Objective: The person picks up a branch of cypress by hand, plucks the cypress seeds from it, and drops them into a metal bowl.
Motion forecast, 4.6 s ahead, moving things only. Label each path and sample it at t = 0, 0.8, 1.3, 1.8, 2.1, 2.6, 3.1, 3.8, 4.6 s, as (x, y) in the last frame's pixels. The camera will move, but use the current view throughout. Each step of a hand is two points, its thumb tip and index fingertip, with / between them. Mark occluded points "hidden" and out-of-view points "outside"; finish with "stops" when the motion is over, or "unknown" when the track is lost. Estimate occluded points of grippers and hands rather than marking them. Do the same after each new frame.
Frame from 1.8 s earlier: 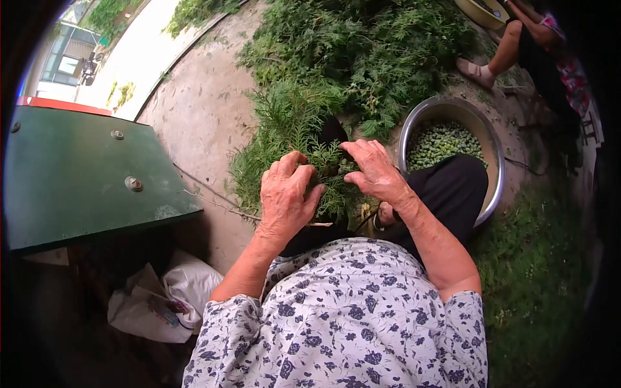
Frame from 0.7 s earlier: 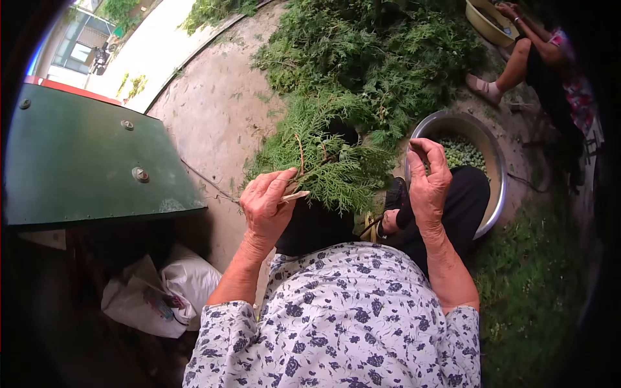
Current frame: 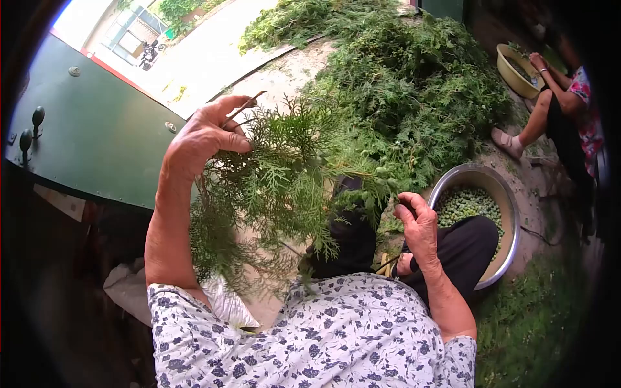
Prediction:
green cypress branch: (277, 184) (332, 217) (337, 215) (343, 216) (347, 217) (352, 217) (352, 219) (351, 215) (360, 210)
left hand: (250, 147)/(251, 102) (321, 178)/(318, 154) (336, 183)/(339, 175) (349, 193)/(350, 186) (352, 194)/(354, 187) (352, 193)/(352, 185) (354, 192)/(352, 185) (356, 189)/(353, 182) (359, 175)/(362, 166)
right hand: (399, 208)/(400, 199) (390, 188)/(390, 179) (361, 199)/(369, 180) (378, 190)/(372, 190) (393, 183)/(387, 180) (370, 206)/(378, 196) (381, 203)/(380, 197) (368, 194)/(365, 181) (383, 195)/(382, 187)

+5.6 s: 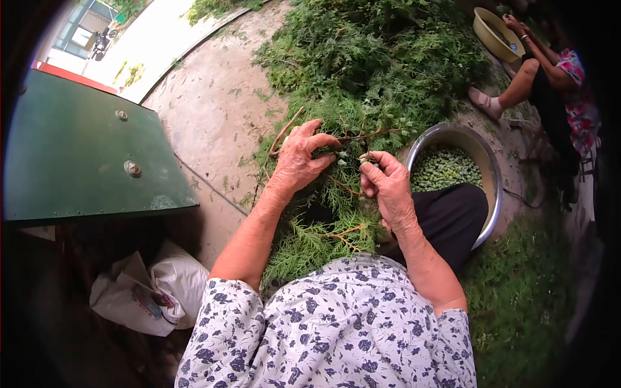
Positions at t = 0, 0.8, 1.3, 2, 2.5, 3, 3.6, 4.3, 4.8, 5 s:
green cypress branch: (332, 184) (332, 185) (332, 185) (331, 185) (330, 187) (335, 185) (337, 185) (341, 181) (344, 182) (347, 187)
right hand: (365, 163)/(363, 159) (376, 162)/(366, 169) (370, 159)/(367, 167) (350, 166)/(351, 164) (345, 174)/(347, 159) (375, 170)/(377, 165) (514, 188)/(517, 181) (373, 172)/(370, 159) (381, 154)/(383, 144) (373, 150)/(377, 139)

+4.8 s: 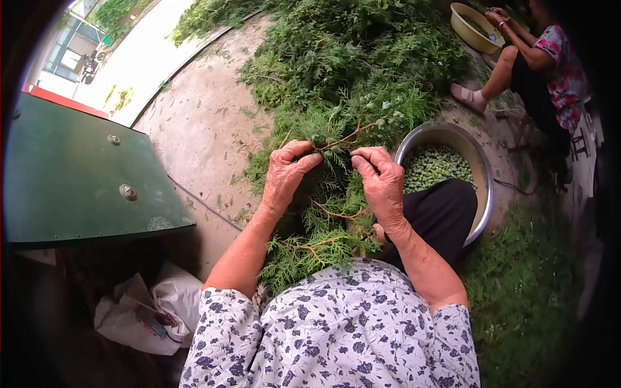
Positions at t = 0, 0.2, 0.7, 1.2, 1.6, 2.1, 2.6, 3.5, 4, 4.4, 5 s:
left hand: (319, 158)/(316, 148) (326, 161)/(321, 154) (335, 165)/(330, 157) (331, 161)/(324, 149) (326, 153)/(324, 155) (323, 152)/(320, 162) (333, 155)/(331, 161) (330, 150)/(329, 160) (320, 147)/(321, 160) (317, 150)/(315, 164) (314, 154)/(310, 164)
right hand: (357, 158)/(358, 149) (346, 156)/(349, 145) (337, 155)/(335, 146) (367, 146)/(365, 142) (372, 154)/(366, 145) (338, 160)/(341, 143) (359, 147)/(353, 163) (351, 159)/(351, 155) (354, 162)/(353, 159) (342, 153)/(339, 143) (347, 149)/(345, 150)

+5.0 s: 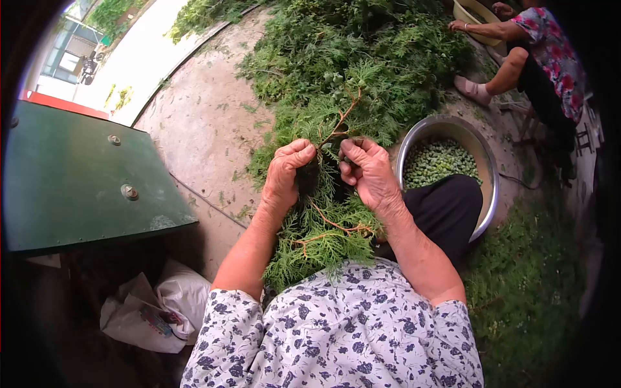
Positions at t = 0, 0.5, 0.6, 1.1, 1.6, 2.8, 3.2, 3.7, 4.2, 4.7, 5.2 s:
green cypress branch: (320, 186) (320, 186) (320, 186) (318, 185) (276, 173) (291, 60) (280, 111) (282, 120) (280, 120) (326, 71) (322, 64)
left hand: (313, 148)/(309, 159) (316, 147)/(312, 158) (314, 147)/(309, 159) (314, 149)/(309, 162) (252, 124)/(252, 132) (272, 21)/(270, 19) (253, 47)/(253, 43) (269, 59)/(268, 59) (271, 73)/(264, 69) (315, 37)/(313, 30) (305, 51)/(293, 40)
right hand: (348, 143)/(345, 144) (329, 153)/(326, 149) (331, 152)/(329, 147) (411, 142)/(411, 135) (508, 172)/(507, 167) (432, 87)/(426, 79) (450, 105)/(444, 97) (439, 112)/(433, 104) (431, 100)/(424, 95) (380, 40)/(374, 35) (326, 42)/(326, 46)

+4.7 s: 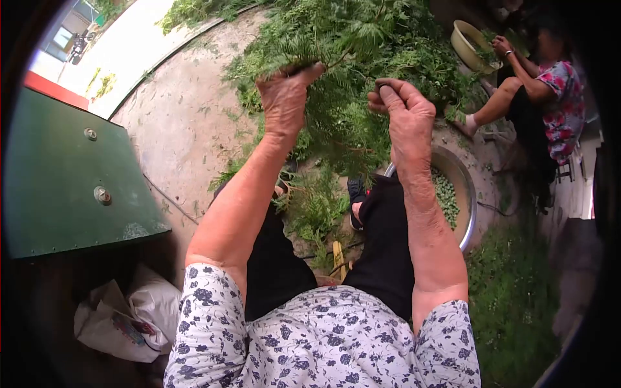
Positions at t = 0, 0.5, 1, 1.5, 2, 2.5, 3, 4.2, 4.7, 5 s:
green cypress branch: (325, 107) (323, 101) (302, 93) (315, 87) (338, 99) (323, 98) (314, 99) (323, 104) (319, 106) (316, 105)
left hand: (320, 71)/(320, 64) (309, 85)/(299, 71) (320, 73)/(320, 73) (326, 72)/(323, 67) (336, 80)/(337, 79) (327, 82)/(327, 79) (325, 81)/(329, 77) (338, 94)/(332, 95) (327, 83)/(322, 83) (314, 88)/(306, 95)
right hand: (383, 87)/(378, 80) (330, 79)/(328, 82) (314, 95)/(319, 92) (354, 93)/(352, 85) (357, 85)/(358, 67) (339, 87)/(342, 76) (339, 89)/(346, 76) (351, 69)/(354, 70) (362, 68)/(360, 73) (395, 59)/(392, 63)

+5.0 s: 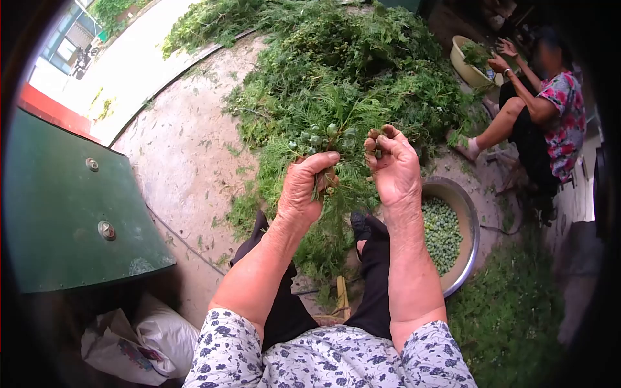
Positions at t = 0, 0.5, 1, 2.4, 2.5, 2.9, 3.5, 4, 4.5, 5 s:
green cypress branch: (332, 167) (335, 167) (328, 162) (330, 162) (333, 163) (334, 165) (310, 159) (304, 156) stops
left hand: (330, 153)/(324, 159) (335, 153)/(332, 154) (326, 144)/(323, 146) (328, 143)/(318, 154) (332, 147)/(326, 151) (324, 153)/(320, 156) (286, 125)/(280, 140) (288, 120)/(293, 128) stops
right hand: (391, 125)/(389, 127) (351, 141)/(348, 139) (368, 135)/(356, 137) (367, 127)/(363, 122) (360, 130)/(360, 122) (404, 120)/(396, 123) (374, 136)/(368, 134) (343, 155)/(338, 142) stops

